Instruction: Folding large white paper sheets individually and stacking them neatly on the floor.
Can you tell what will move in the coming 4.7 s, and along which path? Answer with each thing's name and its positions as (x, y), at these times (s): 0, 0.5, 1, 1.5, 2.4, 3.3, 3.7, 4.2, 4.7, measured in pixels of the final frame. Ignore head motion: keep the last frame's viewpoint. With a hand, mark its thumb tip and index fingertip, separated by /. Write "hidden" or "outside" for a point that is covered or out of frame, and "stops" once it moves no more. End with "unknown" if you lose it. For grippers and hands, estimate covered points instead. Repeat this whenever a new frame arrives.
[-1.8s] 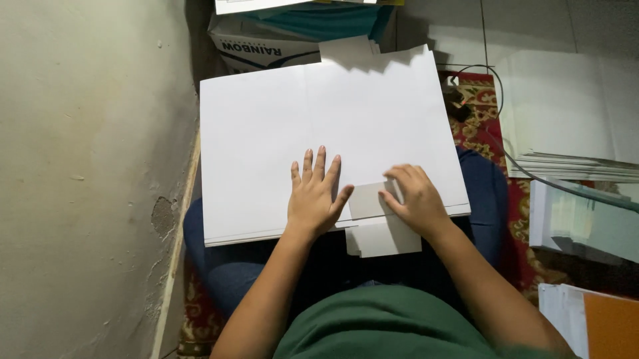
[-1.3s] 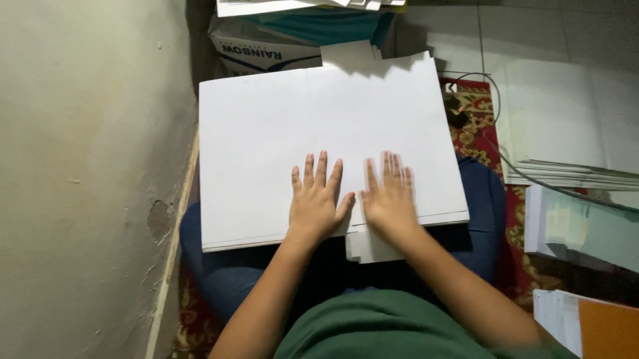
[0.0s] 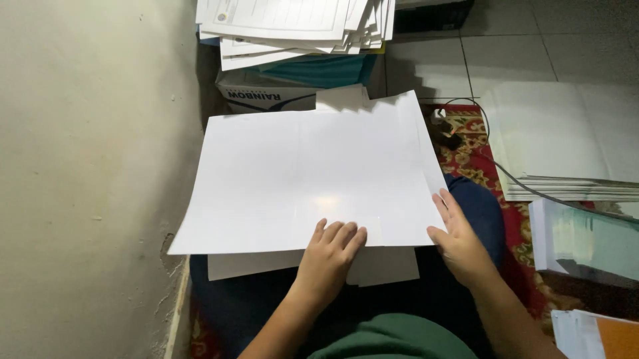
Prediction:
large white paper folder sheet: (315, 179) (283, 169) (279, 168) (279, 171) (341, 188) (335, 191) stops
left hand: (345, 247)/(362, 231) (357, 229)/(359, 210) (359, 237)/(371, 223) (359, 237)/(370, 224) (286, 265)/(297, 258) (318, 183)/(292, 162) (311, 176)/(294, 155) (308, 172)/(288, 154) (315, 172)/(293, 152)
right hand: (431, 228)/(442, 192) (375, 232)/(371, 207) (370, 205)/(376, 176) (365, 135)/(379, 113) (456, 165)/(458, 177) (373, 190)/(370, 162) (321, 198)/(318, 169) (376, 158)/(389, 134) (351, 163)/(362, 134)

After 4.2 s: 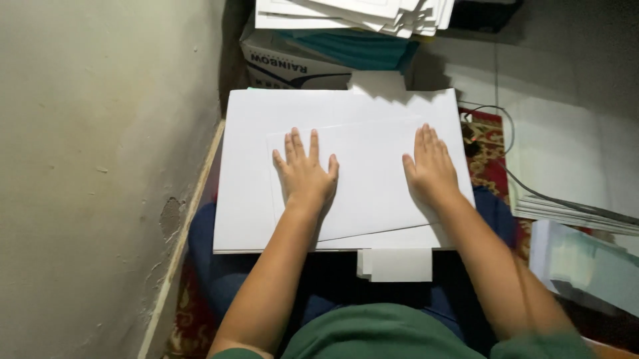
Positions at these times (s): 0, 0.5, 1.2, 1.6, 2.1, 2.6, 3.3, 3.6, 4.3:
large white paper folder sheet: (357, 179) (354, 181) (356, 180) (357, 180) (354, 180) (354, 179) (351, 199) (346, 214) (292, 185)
left hand: (334, 158)/(314, 134) (341, 159)/(319, 133) (277, 154)/(260, 136) (287, 154)/(270, 134) (287, 152)/(269, 134) (299, 170)/(289, 148) (344, 249)/(330, 200) (309, 278)/(321, 224) (354, 244)/(358, 241)
right hand: (405, 155)/(420, 132) (375, 155)/(391, 127) (413, 166)/(427, 141) (392, 162)/(419, 140) (338, 140)/(362, 114) (413, 190)/(438, 166) (437, 176)/(441, 170) (436, 181)/(433, 174) (391, 236)/(375, 213)

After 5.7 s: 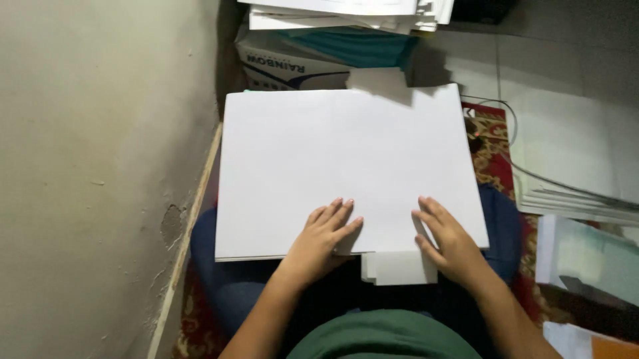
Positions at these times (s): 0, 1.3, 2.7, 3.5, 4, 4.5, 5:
large white paper folder sheet: (347, 172) (361, 177) (359, 173) (362, 171) (307, 149) (257, 172) (269, 174)
left hand: (344, 261)/(361, 221) (340, 255)/(361, 223) (387, 231)/(387, 200) (381, 245)/(388, 230) (381, 254)/(399, 232) (304, 252)/(322, 218) (327, 253)/(350, 227)
right hand: (414, 240)/(409, 212) (421, 240)/(410, 250) (405, 206)/(420, 176) (401, 244)/(399, 211) (383, 234)/(375, 216) (420, 205)/(412, 183) (421, 204)/(406, 190)

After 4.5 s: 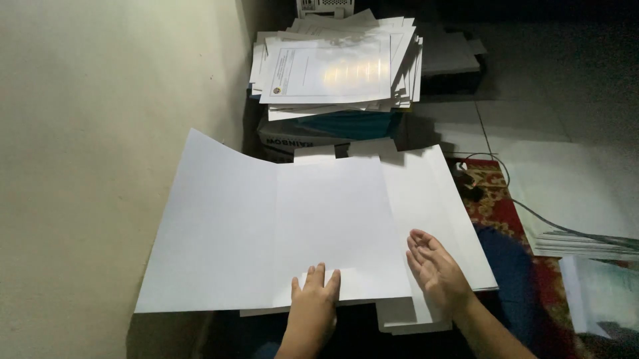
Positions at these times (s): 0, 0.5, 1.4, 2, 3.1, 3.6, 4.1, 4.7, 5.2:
large white paper folder sheet: (278, 229) (288, 231) (285, 228) (286, 229) (286, 230) (289, 232) (285, 230) (317, 245) (356, 229)
left hand: (323, 306)/(337, 271) (344, 305)/(364, 277) (370, 299)/(370, 272) (378, 305)/(387, 278) (377, 301)/(386, 273) (375, 306)/(383, 276) (367, 303)/(377, 269) outside/(357, 321) (310, 303)/(328, 297)
right hand: (421, 249)/(413, 231) (424, 249)/(410, 238) (390, 246)/(381, 220) (372, 191)/(375, 170) (380, 234)/(383, 206) (371, 179)/(375, 160) (382, 206)/(382, 186) (440, 219)/(433, 200) (461, 229)/(434, 209)

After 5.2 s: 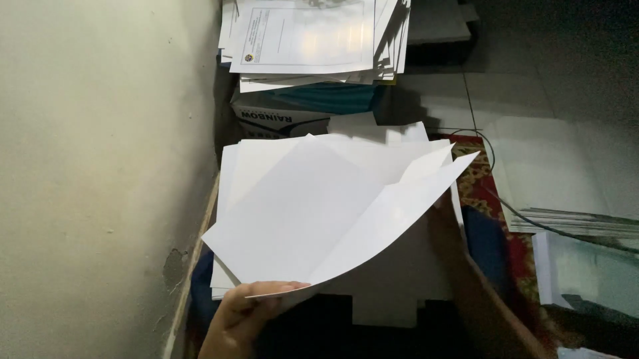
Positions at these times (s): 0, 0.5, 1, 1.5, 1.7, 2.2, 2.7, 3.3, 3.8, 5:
large white paper folder sheet: (329, 214) (345, 216) (343, 221) (347, 222) (348, 220) (351, 220) (351, 217) (352, 218) (350, 218) (346, 218)
left hand: (276, 297)/(295, 289) (263, 204)/(256, 192) (285, 211)/(276, 186) (323, 215)/(302, 195) (321, 210)/(294, 192) (322, 209)/(293, 191) (318, 209)/(291, 191) (311, 211)/(291, 191) (360, 254)/(345, 225) (312, 267)/(292, 239)
right hand: (439, 213)/(413, 191) (422, 189)/(423, 176) (398, 199)/(402, 181) (353, 184)/(365, 161) (382, 187)/(400, 165) (368, 183)/(387, 160) (347, 182)/(365, 159) (309, 198)/(322, 171) (385, 190)/(402, 166) (406, 239)/(427, 210)

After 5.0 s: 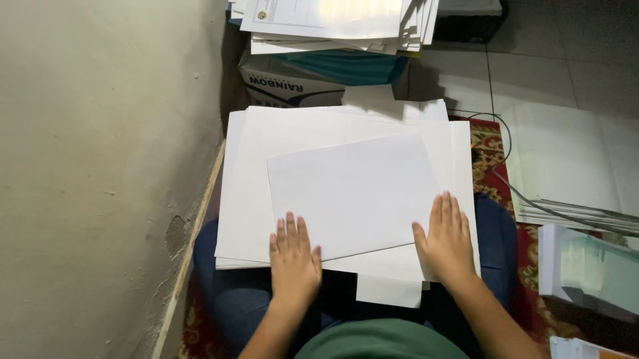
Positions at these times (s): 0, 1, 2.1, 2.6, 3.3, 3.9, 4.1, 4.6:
large white paper folder sheet: (355, 199) (321, 148) (314, 6) stops
large white paper folder sheet: (329, 128) (329, 128) (329, 128) (347, 196) (338, 191) (336, 181) stops
left hand: (317, 247)/(299, 218) (308, 248)/(304, 227) (325, 234)/(341, 229) (342, 286)/(353, 242) (337, 253)/(336, 248) (361, 238)/(347, 205) stops
right hand: (415, 225)/(440, 197) (433, 239)/(384, 201) (370, 123)/(378, 101) (412, 316)/(399, 255) (403, 245)/(400, 246) (380, 221)/(386, 211) (368, 222)/(376, 194) (381, 214)/(388, 185)

